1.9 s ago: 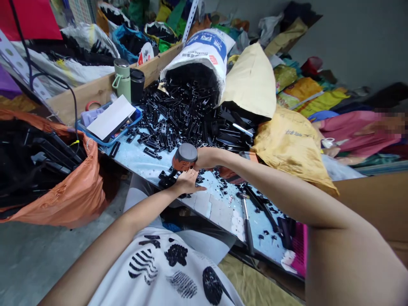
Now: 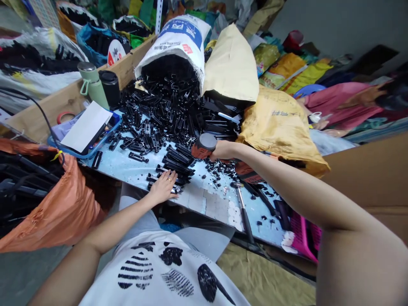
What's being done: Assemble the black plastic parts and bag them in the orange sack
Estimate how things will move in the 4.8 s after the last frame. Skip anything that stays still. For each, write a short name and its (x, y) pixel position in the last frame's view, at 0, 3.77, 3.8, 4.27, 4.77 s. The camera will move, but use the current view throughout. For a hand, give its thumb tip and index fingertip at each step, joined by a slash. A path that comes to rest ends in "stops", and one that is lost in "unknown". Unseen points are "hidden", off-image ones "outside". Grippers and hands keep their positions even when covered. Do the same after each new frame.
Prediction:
orange and grey cordless drill: (207, 147) (282, 214) stops
left hand: (179, 196)/(177, 175) (148, 172)/(149, 177) stops
right hand: (211, 162)/(209, 158) (241, 203)/(255, 196) (241, 203)/(255, 196) (210, 199)/(216, 193) (212, 199)/(213, 196)

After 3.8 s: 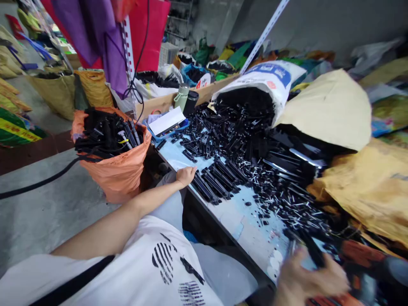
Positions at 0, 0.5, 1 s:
right hand: (296, 248)/(325, 254) (250, 225)/(261, 224) (253, 225)/(255, 225)

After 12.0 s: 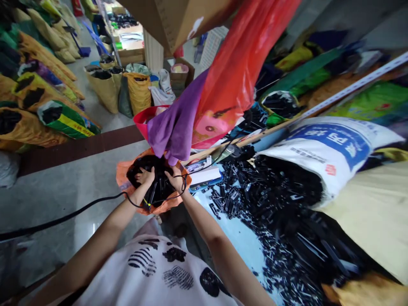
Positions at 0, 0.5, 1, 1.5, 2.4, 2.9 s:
yellow printed woven sack: (370, 292) (370, 292) (370, 292) (370, 292) outside outside
left hand: (154, 168)/(140, 168) (190, 205)/(192, 195) (246, 267)/(254, 261) (311, 300)/(322, 296) outside outside
right hand: (166, 171)/(168, 166) (200, 252)/(198, 248) outside outside outside outside

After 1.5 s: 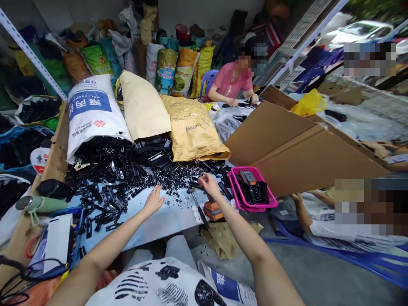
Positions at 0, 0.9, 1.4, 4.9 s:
yellow printed woven sack: (193, 129) (193, 130) (196, 133) (229, 72)
left hand: (164, 197)/(164, 188) (191, 157)/(192, 147) (193, 158)/(189, 149) unknown
right hand: (202, 179)/(202, 174) (189, 102)/(191, 101) (184, 105)/(189, 107) (221, 111)/(218, 111)

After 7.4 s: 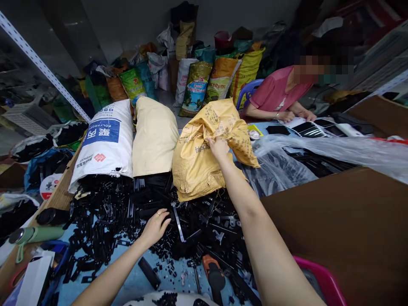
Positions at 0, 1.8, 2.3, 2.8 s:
yellow printed woven sack: (209, 149) (193, 168) stops

